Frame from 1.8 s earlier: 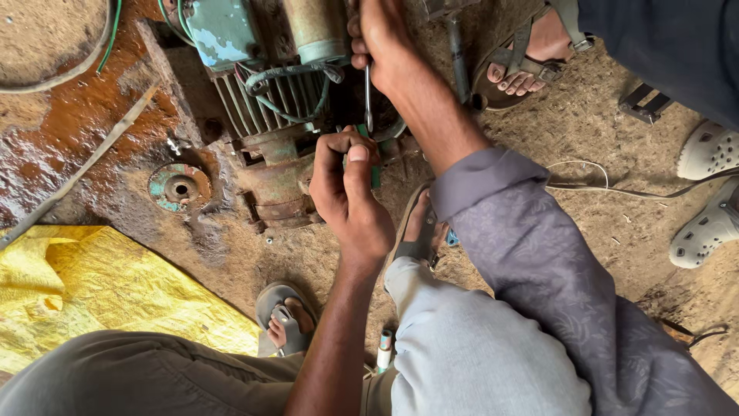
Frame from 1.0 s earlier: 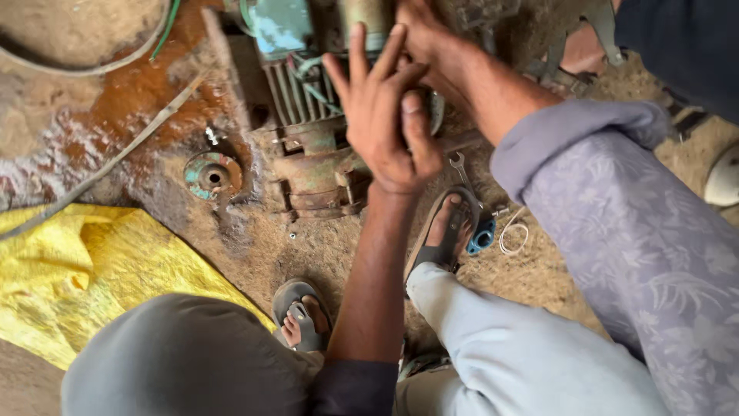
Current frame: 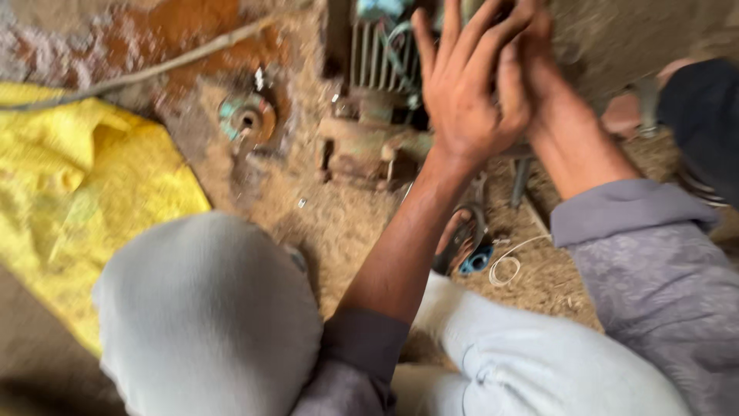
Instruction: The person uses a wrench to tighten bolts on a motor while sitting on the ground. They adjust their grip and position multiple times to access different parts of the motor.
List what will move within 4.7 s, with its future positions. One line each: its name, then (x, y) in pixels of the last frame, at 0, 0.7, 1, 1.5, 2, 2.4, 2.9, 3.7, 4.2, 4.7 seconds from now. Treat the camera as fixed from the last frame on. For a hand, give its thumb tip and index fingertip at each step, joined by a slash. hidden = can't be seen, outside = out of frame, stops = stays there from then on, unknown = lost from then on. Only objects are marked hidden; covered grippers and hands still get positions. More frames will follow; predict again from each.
steel open-ended wrench: hidden hidden hidden hidden hidden hidden (475, 105) (503, 106) (525, 107) (545, 117)
rusty green pump motor: (387, 58) (399, 83) (402, 76) (413, 75) (416, 80) (462, 66) (517, 55) (503, 70) (508, 66) (487, 72)
left hand: (504, 48)/(518, 12) (518, 23)/outside (511, 29)/(505, 17) (533, 20)/outside (537, 31)/(517, 26) (556, 73)/(541, 75) (546, 120)/(532, 138) (544, 113)/(519, 153) (540, 115)/(523, 152) (523, 113)/(511, 148)
right hand: outside/(493, 15) (548, 38)/(525, 45) (567, 54)/(549, 58) (580, 54)/(559, 39) (531, 8)/(500, 18) (523, 8)/(487, 22) (542, 6)/(501, 30) (543, 26)/(525, 44) (577, 31)/(551, 51) (594, 71)/(577, 82)

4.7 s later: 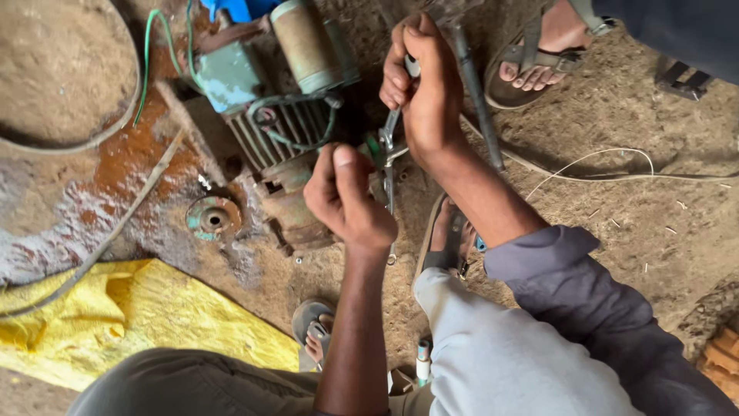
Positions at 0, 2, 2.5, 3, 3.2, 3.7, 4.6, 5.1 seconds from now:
steel open-ended wrench: (396, 106) (379, 166) (395, 116) (382, 89) (371, 98) (366, 134) (363, 157) (390, 158)
rusty green pump motor: (281, 133) hidden (251, 151) (269, 140) (270, 139) (264, 143) (252, 157) (260, 143)
right hand: (413, 35)/(406, 53) (377, 128)/(380, 143) (445, 48)/(424, 84) (375, 7)/(376, 39) (364, 7)/(368, 39) (360, 69)/(362, 94) (363, 98)/(365, 120) (394, 131)/(393, 143)

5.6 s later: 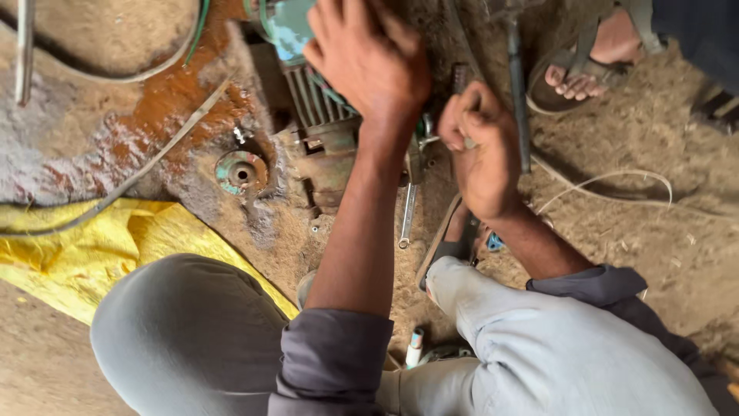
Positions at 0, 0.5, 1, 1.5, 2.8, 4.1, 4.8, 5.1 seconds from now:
steel open-ended wrench: (445, 140) (451, 64) (433, 77) (425, 90) hidden hidden (444, 170) (443, 169)
rusty green pump motor: (326, 95) (293, 92) (327, 87) (321, 93) (314, 94) (333, 100) (345, 95) (338, 94)
left hand: outside (382, 69)/(386, 62) (374, 147)/(398, 147) (399, 118)/(416, 138) (428, 78)/(433, 120) (433, 98)/(426, 150) (416, 63)/(401, 122) (421, 67)/(407, 124)
right hand: (473, 119)/(474, 132) outside/(483, 9) outside/(445, 22) outside/(427, 32) (426, 174)/(415, 158) (402, 198)/(410, 176) (437, 195)/(442, 173) (443, 198)/(440, 184)

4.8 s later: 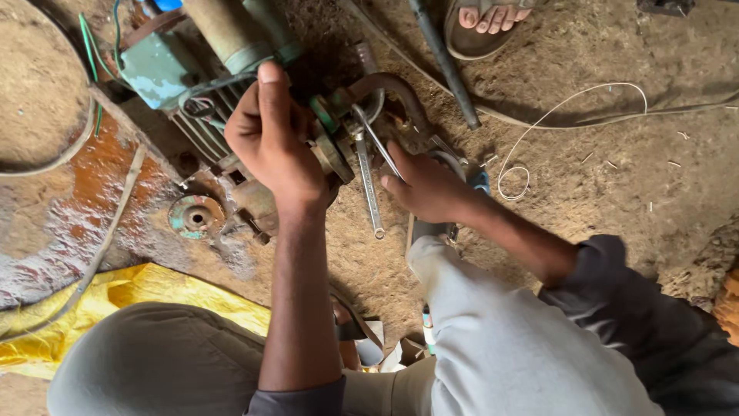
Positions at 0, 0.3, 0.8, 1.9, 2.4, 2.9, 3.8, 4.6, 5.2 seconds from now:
steel open-ended wrench: (383, 151) (374, 153) (368, 157) (360, 150) (366, 160) (364, 143) (366, 162) (398, 155) (379, 152)
rusty green pump motor: (225, 125) (216, 126) (220, 130) (207, 121) (198, 133) (198, 132) (191, 140) (204, 136) (189, 136)
left hand: (265, 73)/(285, 131) (269, 76)/(291, 131) (275, 83)/(301, 132) (274, 62)/(298, 119) (244, 67)/(278, 118) (253, 65)/(282, 114) (234, 72)/(273, 127) (229, 55)/(266, 108) (255, 77)/(287, 129)
right hand: (383, 178)/(384, 155) (382, 181)/(378, 168) (368, 180)/(369, 164) (365, 170)/(368, 141) (369, 190)/(366, 174) (368, 175)/(366, 168) (367, 191)/(365, 165) (396, 179)/(398, 147) (373, 176)/(364, 134)

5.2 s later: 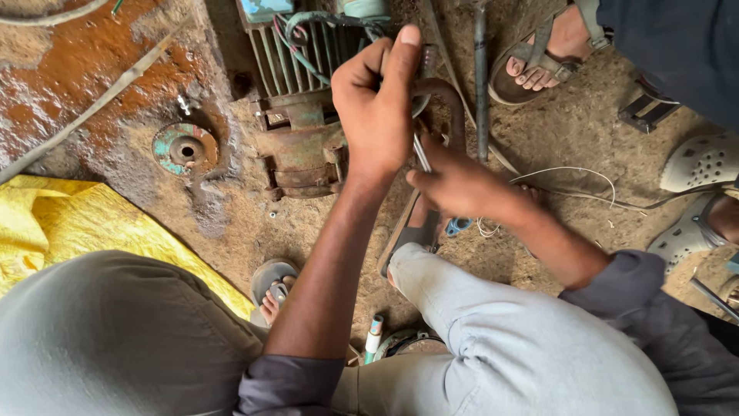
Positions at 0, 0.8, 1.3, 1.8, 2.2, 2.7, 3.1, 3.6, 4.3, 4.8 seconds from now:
steel open-ended wrench: (421, 157) (415, 163) (412, 166) (426, 157) hidden hidden hidden (417, 146) (445, 136) (399, 150)
rusty green pump motor: (298, 60) (284, 66) (266, 61) (283, 44) (282, 115) (310, 60) (280, 34) (274, 52) (272, 68) (257, 58)
left hand: (406, 38)/(392, 98) (393, 18)/(385, 85) outside/(373, 64) (403, 28)/(388, 88) (372, 101)/(378, 127) (385, 2)/(397, 27) outside/(377, 8) (388, 22)/(386, 80) (429, 72)/(419, 120) (327, 1)/(339, 74)
right hand: (410, 175)/(411, 136) (385, 175)/(394, 150) (401, 180)/(405, 153) (415, 175)/(408, 145) (418, 95)/(422, 71) (413, 92)/(419, 65) (412, 151)/(420, 122) (421, 182)/(409, 152) (414, 170)/(406, 153) (393, 175)/(405, 155)

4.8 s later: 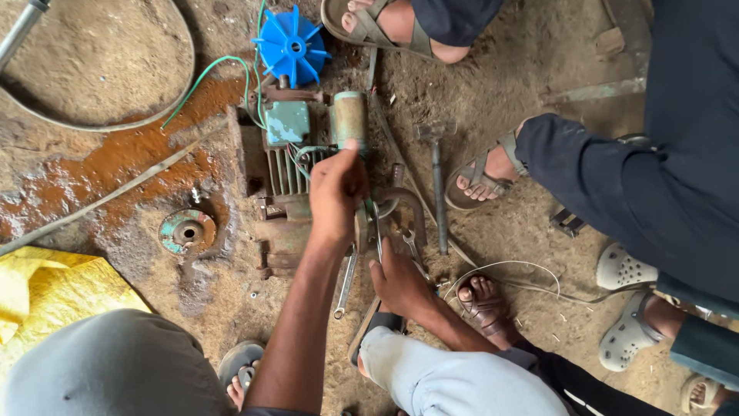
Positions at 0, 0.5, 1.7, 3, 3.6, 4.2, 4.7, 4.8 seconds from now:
steel open-ended wrench: (379, 245) (369, 235) (405, 233) (395, 252) (392, 238) (377, 239) (405, 245) (407, 238)
rusty green pump motor: (296, 171) (292, 174) (306, 170) (301, 180) (307, 178) (305, 183) (313, 180) (314, 176)
left hand: (349, 144)/(349, 186) (335, 123)/(334, 169) (377, 170)/(365, 216) (379, 173)/(367, 213) (371, 177)/(364, 218) (328, 136)/(340, 180) (370, 162)/(364, 204) (376, 167)/(367, 208)
right hand: (374, 264)/(383, 250) (359, 263)/(368, 252) (403, 241)/(393, 244) (396, 275)/(385, 265) (388, 256)/(390, 250) (370, 256)/(383, 240) (405, 268)/(400, 252) (409, 258)/(412, 259)

